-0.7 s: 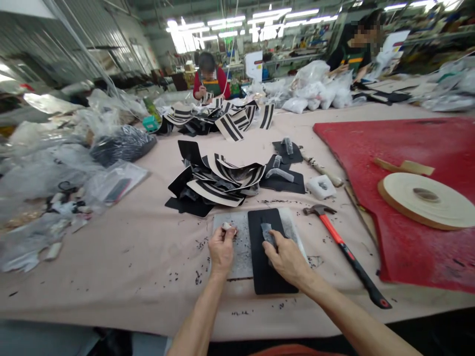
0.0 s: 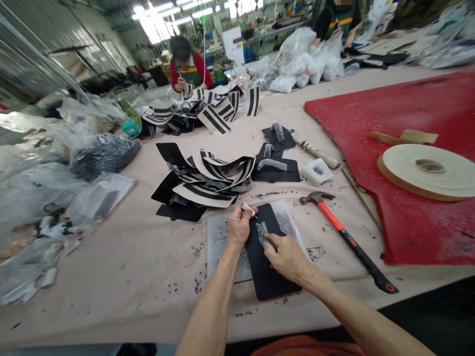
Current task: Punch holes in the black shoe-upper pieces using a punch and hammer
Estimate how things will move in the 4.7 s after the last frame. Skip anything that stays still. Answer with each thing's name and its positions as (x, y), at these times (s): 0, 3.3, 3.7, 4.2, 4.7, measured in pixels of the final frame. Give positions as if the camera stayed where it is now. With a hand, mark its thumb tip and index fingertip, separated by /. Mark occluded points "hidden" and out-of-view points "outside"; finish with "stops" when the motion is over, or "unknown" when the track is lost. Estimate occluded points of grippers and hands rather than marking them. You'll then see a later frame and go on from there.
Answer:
small punch with white wrapping: (249, 210) hidden (246, 216) (251, 216) (255, 217)
black shoe-upper piece: (269, 251) hidden (274, 262) stops

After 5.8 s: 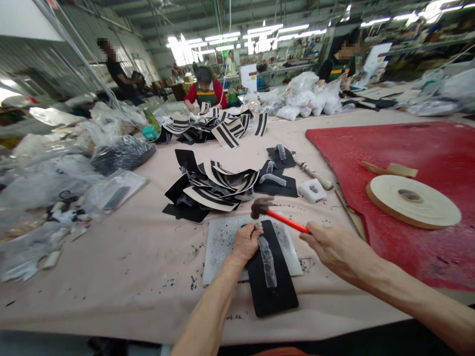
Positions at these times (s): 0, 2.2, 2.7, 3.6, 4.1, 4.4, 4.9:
claw hammer with red and black handle: (310, 232) (330, 239) stops
small punch with white wrapping: (258, 226) hidden (220, 231) (219, 231) (253, 220) (256, 219) (260, 222)
black shoe-upper piece: (277, 184) (277, 184) (275, 205) (270, 259) (266, 263) (267, 261) (270, 264)
right hand: (302, 231)/(312, 239) (172, 272)/(177, 259) unknown

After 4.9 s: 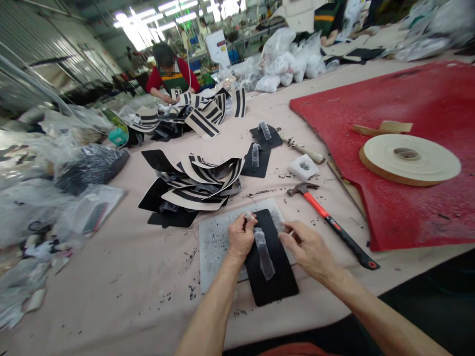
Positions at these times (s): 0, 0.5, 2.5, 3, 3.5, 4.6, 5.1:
claw hammer with red and black handle: (329, 219) (325, 227) hidden (326, 221) (326, 221) (325, 218) (315, 207)
small punch with white wrapping: (250, 218) (252, 220) hidden (207, 227) (241, 213) (248, 211) (249, 212)
black shoe-upper piece: (268, 258) (268, 258) hidden (268, 237) (265, 250) stops
right hand: (283, 235)/(282, 226) (314, 223)/(320, 233) unknown

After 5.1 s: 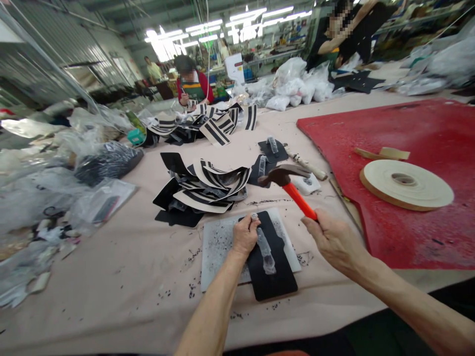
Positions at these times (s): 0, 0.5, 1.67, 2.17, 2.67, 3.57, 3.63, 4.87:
claw hammer with red and black handle: (315, 220) (303, 225) (330, 237) stops
small punch with white wrapping: (254, 219) (254, 219) (243, 214) (221, 236) (221, 234) (221, 230) (221, 230) (251, 220)
black shoe-upper piece: (269, 256) (269, 256) (264, 256) (244, 251) hidden hidden hidden hidden
black shoe-upper piece: (260, 169) (260, 169) (260, 169) (260, 169) (260, 169) (265, 216) (265, 237) (267, 265)
left hand: (256, 222)/(259, 223) (256, 222)/(259, 224) (246, 212)/(248, 217) (226, 234)/(227, 238) (221, 232)/(226, 235) (226, 230)/(227, 232) (226, 230)/(227, 232) (254, 220)/(255, 220)
right hand: (302, 223)/(311, 232) (298, 218)/(305, 226) (265, 254)/(254, 250) (254, 227)/(243, 220) (217, 201)/(215, 198) (259, 204)/(260, 190) (259, 226)/(260, 208) (266, 266)/(259, 246)

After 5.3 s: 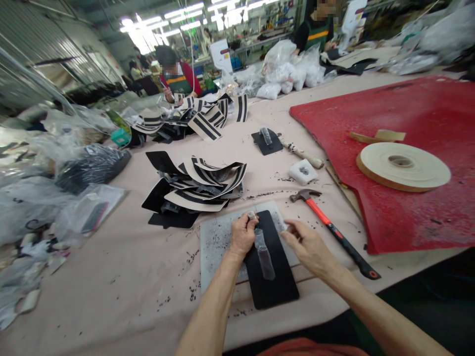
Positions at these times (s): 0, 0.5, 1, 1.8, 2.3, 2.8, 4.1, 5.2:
claw hammer with red and black handle: (330, 224) (325, 230) (352, 163) (336, 206) (329, 224) (329, 224) (329, 224) (321, 216)
small punch with white wrapping: (252, 217) (254, 220) (254, 217) hidden hidden (199, 210) (246, 212) (255, 217)
black shoe-upper piece: (268, 260) (268, 260) (268, 260) (268, 260) (268, 260) (246, 227) (268, 255) (270, 259)
right hand: (286, 234)/(285, 224) (316, 218)/(316, 227) (320, 190)/(320, 197) unknown

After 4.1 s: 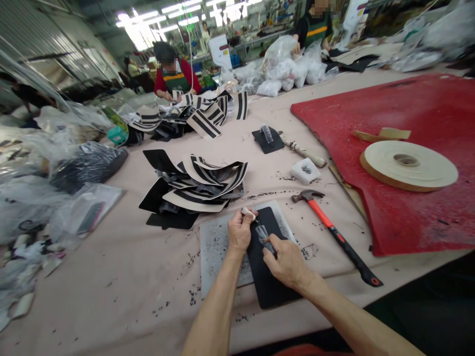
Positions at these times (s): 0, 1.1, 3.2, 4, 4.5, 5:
claw hammer with red and black handle: (332, 228) (327, 217) (322, 218) stops
small punch with white wrapping: (248, 213) (257, 218) (224, 219) hidden hidden (220, 225)
black shoe-upper piece: (270, 257) (273, 262) (262, 229) hidden hidden hidden
black shoe-upper piece: (268, 138) (268, 138) (268, 138) (268, 138) (265, 139) (263, 157)
left hand: (251, 212)/(251, 212) (259, 219)/(263, 219) (230, 217)/(232, 225) unknown
right hand: (267, 249)/(265, 246) (319, 213)/(319, 225) (269, 223)/(260, 216) (256, 145)/(256, 142) (259, 133)/(263, 132) (259, 145)/(263, 140)

